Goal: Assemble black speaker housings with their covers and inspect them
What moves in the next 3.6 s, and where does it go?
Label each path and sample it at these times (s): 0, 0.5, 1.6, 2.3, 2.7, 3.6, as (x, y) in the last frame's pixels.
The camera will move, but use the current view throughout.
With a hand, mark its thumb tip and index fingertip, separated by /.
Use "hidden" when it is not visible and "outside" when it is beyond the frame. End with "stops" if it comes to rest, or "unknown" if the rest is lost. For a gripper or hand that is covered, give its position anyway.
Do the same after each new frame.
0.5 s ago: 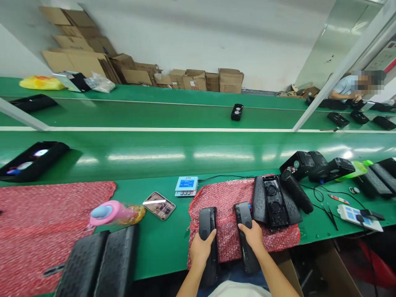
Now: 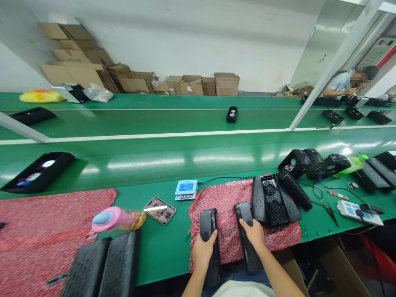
black speaker housing: (210, 246) (204, 248) hidden (204, 250) (204, 251) (213, 247)
black speaker housing: (247, 237) (246, 239) (245, 238) (242, 240) (233, 231) (233, 239)
left hand: (214, 230)/(208, 234) (208, 237)/(204, 237) unknown
right hand: (241, 220)/(245, 226) (237, 232)/(240, 229) (238, 219)/(241, 226) (232, 228)/(236, 227) (233, 245)/(241, 233) (240, 244)/(244, 220)

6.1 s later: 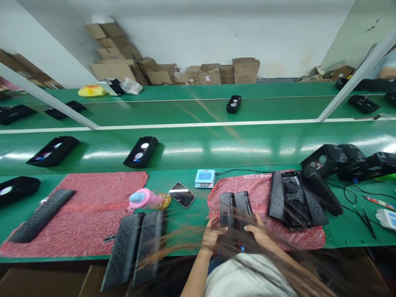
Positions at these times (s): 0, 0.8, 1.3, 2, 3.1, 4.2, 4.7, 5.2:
black speaker housing: hidden (245, 221) (246, 222) (248, 220) (248, 220) (253, 219) (254, 218) (257, 223)
black textured speaker cover: (295, 199) (295, 199) (295, 199) (295, 194) (291, 201) (308, 217) (268, 223) (258, 217)

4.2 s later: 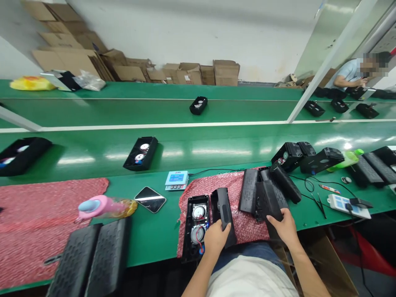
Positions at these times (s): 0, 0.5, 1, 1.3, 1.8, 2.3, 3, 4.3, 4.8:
black textured speaker cover: (271, 208) (236, 218) (229, 215) (227, 214) (227, 214) (229, 214) (225, 216) (226, 220) (226, 220)
black textured speaker cover: (248, 191) (248, 191) (248, 191) (248, 191) (248, 191) (248, 191) (248, 191) (223, 205) (196, 225)
left hand: (228, 224)/(223, 228) (217, 220)/(219, 221) (226, 236)/(216, 226) (228, 239)/(215, 228) (224, 246)/(216, 230) (229, 252)/(219, 231) (226, 249)/(217, 230) (197, 255)/(194, 247) (190, 266)/(179, 256)
right hand: (269, 215)/(278, 213) (242, 212)/(246, 217) (231, 218)/(235, 212) (229, 220)/(234, 212) (229, 221)/(238, 211) (230, 222)/(238, 214) (223, 201)/(225, 190) (228, 199)/(213, 196) (195, 235)/(205, 208)

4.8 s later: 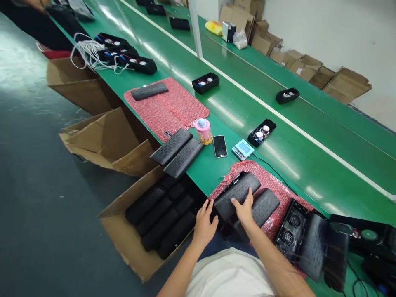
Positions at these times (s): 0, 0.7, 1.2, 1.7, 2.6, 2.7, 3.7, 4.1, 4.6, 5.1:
black speaker housing: (234, 200) (233, 198) (232, 199) (229, 197) (228, 195) (228, 195) (226, 198) (229, 197) (230, 193) (217, 184)
black speaker housing: (257, 219) (257, 219) (257, 219) (257, 219) (257, 219) (257, 219) (257, 219) (257, 219) (257, 219) (250, 211)
black textured speaker cover: (258, 214) (258, 214) (258, 214) (258, 214) (258, 214) (258, 214) (258, 214) (258, 214) (258, 214) (249, 208)
black textured speaker cover: (237, 195) (233, 193) (234, 194) (234, 193) (236, 193) (236, 193) (234, 196) (239, 195) (238, 190) (220, 182)
left hand: (215, 216)/(212, 200) (224, 216)/(217, 196) (226, 215)/(219, 196) (226, 215)/(219, 196) (230, 214)/(220, 195) (230, 214)/(220, 195) (219, 221)/(214, 196) (229, 214)/(223, 187) (240, 201)/(238, 178) (228, 187)/(221, 166)
right hand: (233, 201)/(246, 189) (243, 188)/(253, 177) (243, 190)/(254, 177) (242, 190)/(251, 180) (250, 184)/(250, 177) (251, 184)/(250, 177) (251, 184)/(250, 178) (251, 184)/(250, 178) (264, 187)/(263, 182) (255, 207)/(263, 204)

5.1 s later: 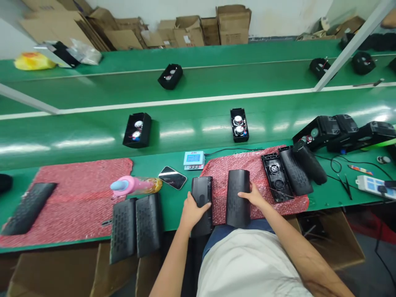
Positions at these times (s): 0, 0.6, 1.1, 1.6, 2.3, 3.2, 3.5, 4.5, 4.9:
black speaker housing: (200, 206) (222, 202) stops
black textured speaker cover: (197, 206) (216, 203) (219, 202) (219, 201) (220, 202) (219, 205) (218, 206) (217, 203) (217, 202)
left hand: (207, 202)/(188, 192) (229, 199)/(210, 190) (222, 193)/(213, 189) (221, 192)/(213, 187) (222, 192)/(213, 188) (224, 201)/(213, 189) (224, 207)/(212, 190) stops
right hand: (239, 194)/(246, 182) (234, 198)/(247, 185) (245, 195)/(249, 185) (246, 202)/(247, 184) (246, 202)/(247, 184) (246, 202)/(247, 183) (245, 207)/(244, 184) (244, 203)/(250, 183) (244, 201)/(246, 182)

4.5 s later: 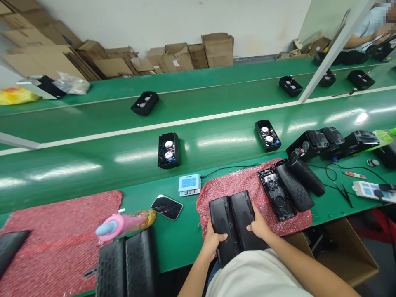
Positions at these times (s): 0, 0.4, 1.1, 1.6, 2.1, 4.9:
black speaker housing: (226, 229) (226, 228) (227, 229) (227, 228) (227, 228) (173, 138)
black speaker housing: (248, 221) (249, 221) (249, 221) (248, 221) (248, 221) (251, 130)
black textured speaker cover: (243, 223) (243, 222) (244, 223) (243, 223) (243, 223) (248, 130)
black textured speaker cover: (219, 231) (219, 230) (221, 231) (221, 230) (221, 230) (167, 134)
left hand: (226, 237)/(213, 217) (227, 235)/(214, 216) (227, 235)/(217, 216) (227, 233)/(216, 215) (227, 232)/(216, 215) (176, 136)/(151, 131)
right hand: (247, 228)/(251, 203) (247, 225)/(247, 202) (248, 226)/(247, 202) (248, 225)/(252, 201) (248, 225)/(248, 202) (249, 136)/(261, 125)

